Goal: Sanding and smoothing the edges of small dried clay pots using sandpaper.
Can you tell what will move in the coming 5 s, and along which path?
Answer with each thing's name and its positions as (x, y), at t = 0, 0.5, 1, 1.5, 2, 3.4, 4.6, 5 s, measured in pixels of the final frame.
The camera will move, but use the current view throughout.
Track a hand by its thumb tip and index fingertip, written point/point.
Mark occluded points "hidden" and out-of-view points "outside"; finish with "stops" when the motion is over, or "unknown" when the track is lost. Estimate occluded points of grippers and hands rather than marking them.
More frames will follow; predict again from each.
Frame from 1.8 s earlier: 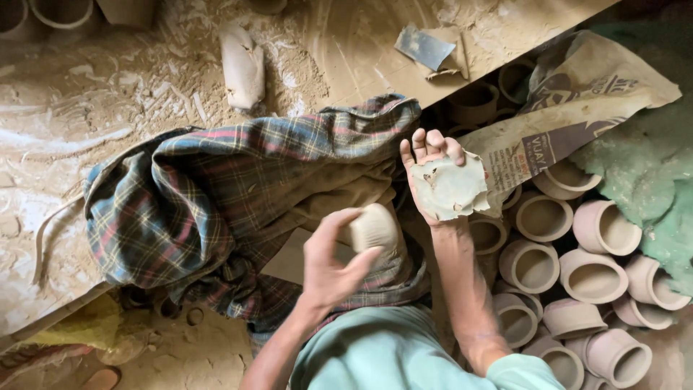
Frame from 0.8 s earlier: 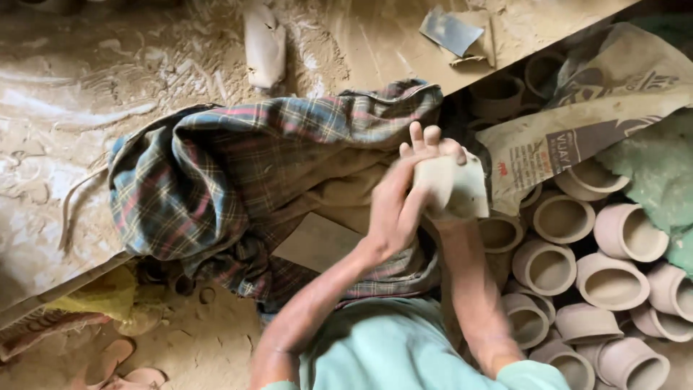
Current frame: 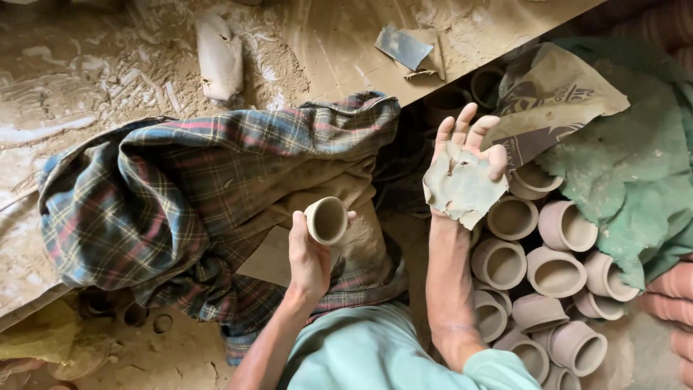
small beige clay pot: (326, 220) (330, 224) (327, 220) (334, 200) (350, 197) (382, 214) (359, 210) (349, 197)
worn, torn sandpaper piece: (463, 185) (462, 186) (427, 183) (386, 174) (401, 198) (401, 226) (374, 209) (369, 209)
left hand: (295, 212)/(333, 205) (300, 215)/(338, 209) (298, 214)/(331, 207) (315, 201)/(335, 176) (320, 191)/(353, 183) (387, 231)/(376, 190) (342, 208)/(363, 190) (321, 198)/(353, 182)
right hand: (500, 149)/(488, 173) (502, 157)/(488, 177) (442, 145)/(428, 160) (414, 158)/(410, 150) (410, 165)/(398, 147) (391, 207)/(384, 192) (384, 172)/(384, 151) (351, 229)/(377, 180)

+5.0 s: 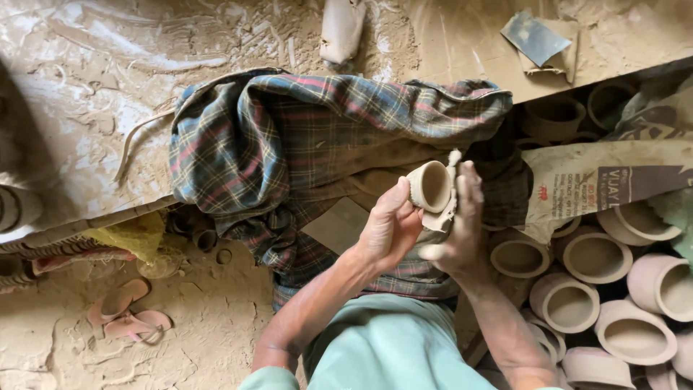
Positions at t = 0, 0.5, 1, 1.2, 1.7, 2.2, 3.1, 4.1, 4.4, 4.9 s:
small beige clay pot: (429, 186) (394, 178) (402, 196) (405, 195) (418, 174) (422, 166) (418, 163) (430, 157) (430, 180) (433, 168)
worn, torn sandpaper piece: (446, 204) (475, 175) (422, 210) (418, 216) (417, 222) (421, 215) (438, 186) (447, 187) (450, 195) (447, 184)
left hand: (401, 180)/(435, 173) (367, 169)/(399, 178) (392, 172)/(422, 178) (402, 168)/(419, 181) (415, 154)/(428, 165) (423, 149)/(428, 157) (418, 145)/(427, 146) (427, 141)/(434, 129) (432, 175)/(438, 162) (439, 177)/(444, 153)
right hand: (421, 220)/(464, 176) (502, 189)/(480, 192) (418, 214)/(410, 195) (408, 215)/(404, 195) (405, 216)/(411, 196) (419, 201)/(409, 195) (428, 187)/(418, 189) (427, 181)/(421, 181) (453, 179)/(430, 199) (454, 169)/(453, 195)

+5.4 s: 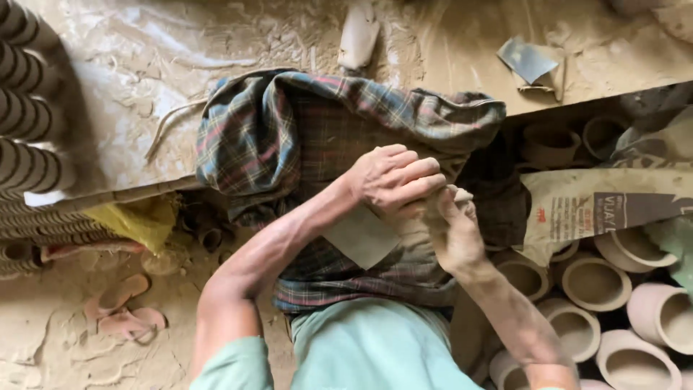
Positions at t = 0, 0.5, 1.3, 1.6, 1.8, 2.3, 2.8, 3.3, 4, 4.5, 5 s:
small beige clay pot: (427, 186) (427, 181) (428, 186) (418, 164) (396, 143) (417, 174) (385, 202) (400, 207) (398, 206) (366, 164) (393, 187)
worn, torn sandpaper piece: (444, 208) (452, 208) (451, 184) (435, 203) (472, 193) (450, 207) (474, 206) (454, 209) (408, 235) (470, 188) (413, 216)
left hand: (427, 206)/(442, 175) (398, 197)/(441, 192) (425, 167)/(419, 182) (424, 188)/(404, 141) (414, 173)/(381, 117) (416, 174)/(416, 163) (369, 175)/(405, 189) (385, 191)/(411, 191) (392, 184)/(405, 202) (374, 155)/(368, 151) (391, 190)/(396, 162)
right hand: (450, 195)/(445, 215) (454, 198)/(449, 211) (419, 207)/(411, 204) (457, 178)/(426, 177) (499, 184)/(465, 172) (472, 198)/(446, 186) (481, 209)/(467, 191) (450, 212)/(449, 183) (403, 231)/(395, 219) (481, 178)/(456, 165) (422, 208)/(409, 224)

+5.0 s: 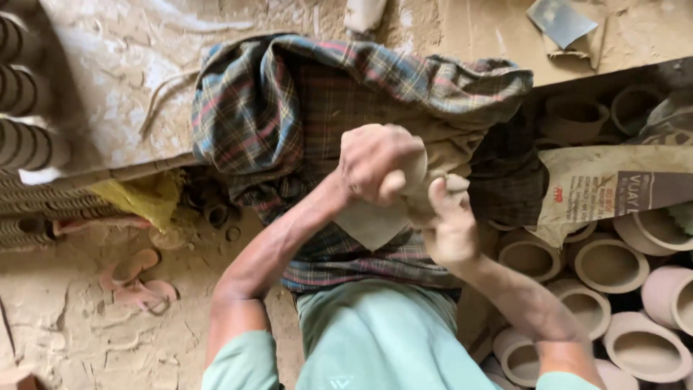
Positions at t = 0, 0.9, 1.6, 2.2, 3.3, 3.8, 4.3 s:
small beige clay pot: (412, 165) (418, 180) (422, 131) (372, 179) (387, 207) (379, 196) (381, 188)
worn, torn sandpaper piece: (431, 195) (440, 202) (439, 172) (473, 172) (426, 196) (401, 221) (425, 185)
left hand: (409, 167)/(416, 136) (425, 179)/(427, 163) (431, 133)/(435, 114) (359, 146)/(388, 167) (375, 178)/(400, 197) (370, 173)/(387, 185) (368, 156)/(394, 178)
right hand: (442, 187)/(426, 204) (452, 180)/(428, 181) (468, 151)/(447, 148) (486, 188)/(469, 180) (409, 217)/(398, 207) (387, 217)/(380, 216) (415, 204)/(406, 189)

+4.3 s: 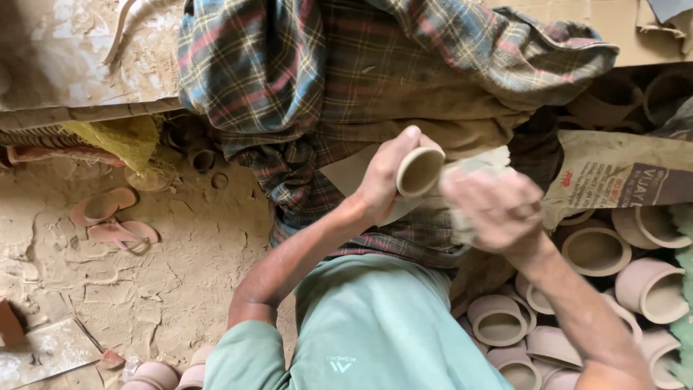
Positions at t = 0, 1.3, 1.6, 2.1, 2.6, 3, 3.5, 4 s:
small beige clay pot: (419, 171) (425, 151) (432, 159) (448, 166) (463, 151) (465, 170) (490, 147) (507, 145)
worn, torn sandpaper piece: (476, 179) (465, 166) (445, 189) (452, 196) (466, 177) (480, 186) (533, 151) (524, 157)
left hand: (411, 129)/(436, 161) (418, 109)/(444, 141) (427, 125)/(445, 135) (452, 157)/(456, 141) (476, 138)/(480, 119) (456, 190)/(485, 173) (511, 109)/(503, 130) (538, 125)/(543, 104)
right hand: (459, 199)/(451, 179) (441, 184)/(437, 163) (432, 198)/(418, 177) (462, 182)/(434, 177) (460, 172)/(453, 179) (492, 159)/(464, 168) (465, 186)/(463, 167) (556, 140)/(536, 136)

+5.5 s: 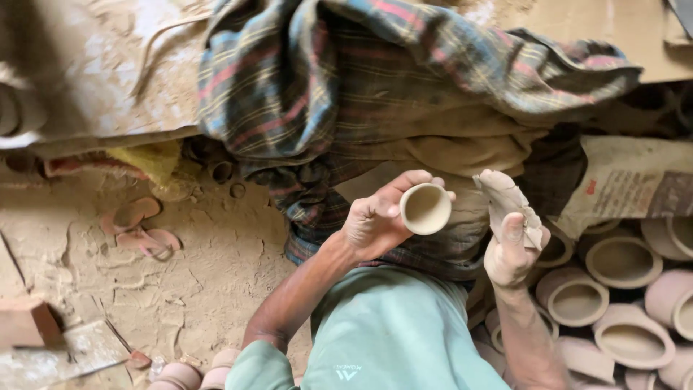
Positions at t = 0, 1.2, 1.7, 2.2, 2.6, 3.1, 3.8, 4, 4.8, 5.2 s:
small beige clay pot: (424, 208) (503, 234) (507, 242) (507, 228) (516, 218) (514, 214) (532, 207) (528, 195) (555, 200) (545, 185)
worn, torn sandpaper piece: (511, 206) (586, 267) (542, 254) (508, 262) (515, 251) (563, 230) (576, 203) (519, 245) (530, 244) (594, 177)
left hand: (393, 205)/(430, 178) (485, 211)/(516, 215) (501, 220)/(525, 230) (512, 206)/(516, 219) (518, 190)/(523, 204) (514, 172)/(530, 204) (540, 179)/(535, 194) (537, 166)/(536, 187) (567, 170)/(561, 181) (563, 152)/(558, 172)
right hand: (521, 216)/(498, 179) (590, 274)/(582, 240) (523, 263)/(514, 249) (498, 256)/(497, 243) (506, 252)/(494, 233) (531, 240)/(530, 217) (513, 226)/(516, 207) (519, 232)/(513, 210) (524, 230)/(521, 217) (520, 209)/(525, 193)

